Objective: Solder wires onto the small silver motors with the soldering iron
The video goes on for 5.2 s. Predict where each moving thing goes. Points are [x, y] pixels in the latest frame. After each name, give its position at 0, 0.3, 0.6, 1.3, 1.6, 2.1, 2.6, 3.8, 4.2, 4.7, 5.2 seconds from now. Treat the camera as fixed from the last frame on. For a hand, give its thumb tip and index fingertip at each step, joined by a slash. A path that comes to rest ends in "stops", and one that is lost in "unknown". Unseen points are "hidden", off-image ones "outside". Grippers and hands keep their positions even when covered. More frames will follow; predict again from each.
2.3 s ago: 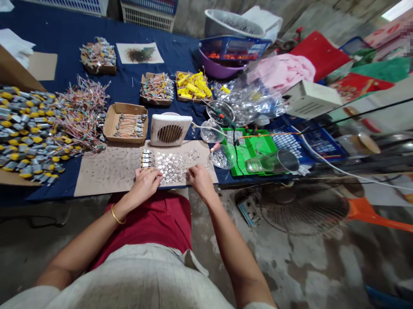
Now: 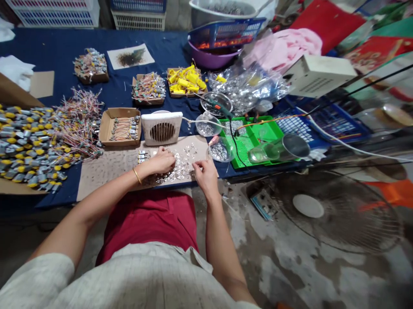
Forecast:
left hand: [170, 165]/[172, 169] [169, 164]/[171, 168] [170, 166]/[169, 167] [170, 173]/[170, 174] [173, 173]/[173, 174] [176, 170]/[177, 168] [168, 168]/[168, 169] [169, 174]/[169, 175] [167, 173]/[167, 174] [165, 174]/[165, 175] [162, 175]/[162, 175]
right hand: [194, 163]/[193, 165] [192, 166]/[191, 168] [181, 170]/[180, 173] [194, 167]/[193, 170] [190, 163]/[189, 165] [183, 166]/[182, 170] [188, 165]/[186, 169] [187, 165]/[187, 165] [193, 161]/[191, 162] [190, 165]/[190, 167] [191, 150]/[190, 151]

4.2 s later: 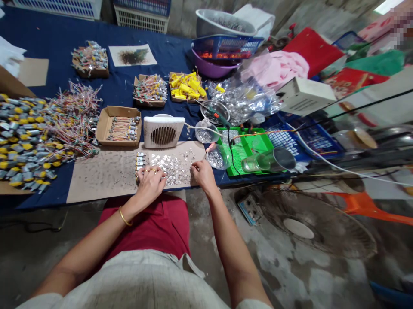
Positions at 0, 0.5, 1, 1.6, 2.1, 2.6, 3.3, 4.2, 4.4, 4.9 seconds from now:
left hand: [166, 177]/[165, 178] [163, 178]/[163, 179] [160, 179]/[160, 178] [158, 184]/[159, 180] [154, 195]/[156, 195] [150, 170]/[150, 170] [150, 171]/[151, 171] [146, 185]/[148, 183] [148, 187]/[151, 185] [148, 196]/[152, 194]
right hand: [191, 166]/[189, 167] [187, 170]/[187, 171] [189, 155]/[188, 156] [168, 178]/[167, 178] [157, 194]/[156, 193] [163, 200]/[161, 200] [162, 202]/[160, 204] [190, 162]/[189, 162] stops

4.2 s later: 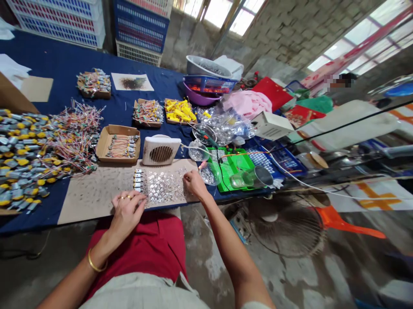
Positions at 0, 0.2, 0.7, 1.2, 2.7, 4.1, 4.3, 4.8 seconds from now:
left hand: [144, 201]/[146, 199] [146, 204]/[149, 201] [146, 213]/[149, 210] [147, 215]/[150, 213] [173, 190]/[171, 188] [174, 196]/[171, 196] [177, 199]/[174, 200] [181, 213]/[178, 209]
right hand: [184, 178]/[183, 178] [184, 180]/[181, 180] [184, 181]/[182, 181] [185, 178]/[183, 179] [173, 192]/[170, 191] [185, 187]/[184, 189] [180, 201]/[177, 200] [190, 201]/[187, 201]

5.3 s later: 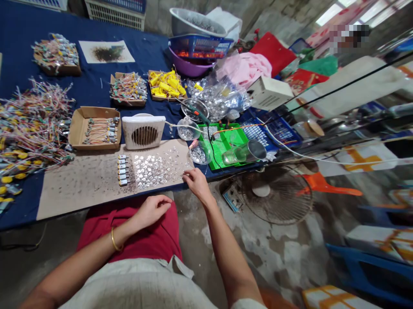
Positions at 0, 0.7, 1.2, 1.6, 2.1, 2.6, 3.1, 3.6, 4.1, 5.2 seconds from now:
left hand: [170, 204]/[173, 203] [170, 207]/[174, 207] [170, 208]/[175, 209] [171, 210]/[175, 211] [167, 207]/[172, 205] [168, 179]/[169, 178] [168, 192]/[167, 191] [168, 194]/[164, 197] [172, 197]/[169, 199] [153, 212]/[156, 211]
right hand: [186, 175]/[184, 175] [183, 174]/[181, 175] [186, 173]/[183, 173] [183, 175]/[181, 176] [181, 154]/[178, 155] [169, 179]/[170, 182] [168, 192]/[170, 197] [168, 196]/[165, 196] [184, 181]/[182, 182] [210, 98]/[211, 99]

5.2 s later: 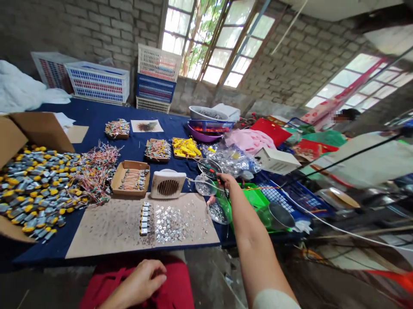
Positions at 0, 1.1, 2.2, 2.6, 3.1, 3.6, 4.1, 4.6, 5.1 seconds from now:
green soldering gun: [213, 175] hidden [183, 226] [185, 223] [179, 220] [178, 225] [181, 242] [192, 258] [202, 262]
small bunch of thin wires: hidden hidden hidden [101, 191] [115, 220] [123, 223] [129, 233] [142, 266] [155, 265]
left hand: [165, 277]/[167, 278] outside [89, 218]/[92, 215] [103, 195]/[100, 193] [102, 221]/[99, 222] [122, 216]/[121, 220] [128, 225]/[129, 229] [145, 241]/[147, 244] [154, 243]/[154, 246]

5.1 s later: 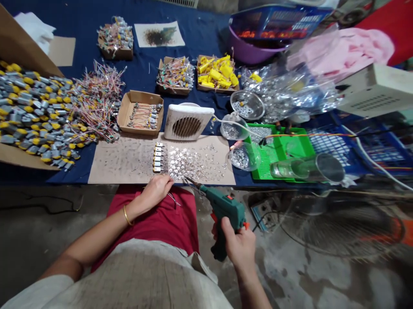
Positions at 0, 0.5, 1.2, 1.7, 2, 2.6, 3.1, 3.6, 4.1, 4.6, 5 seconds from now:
green soldering gun: [225, 209] [228, 210] [218, 203] [214, 191] [210, 187] [210, 185] [208, 185] [208, 185] [206, 187] stops
right hand: [221, 213]/[215, 229] [224, 217]/[221, 235] [215, 210]/[216, 227] [210, 196]/[216, 211] [208, 193]/[211, 201] [208, 192]/[214, 202] [206, 192]/[215, 201] [207, 192]/[216, 199] [204, 196]/[205, 196] [205, 196]/[209, 199] [204, 195]/[210, 200]

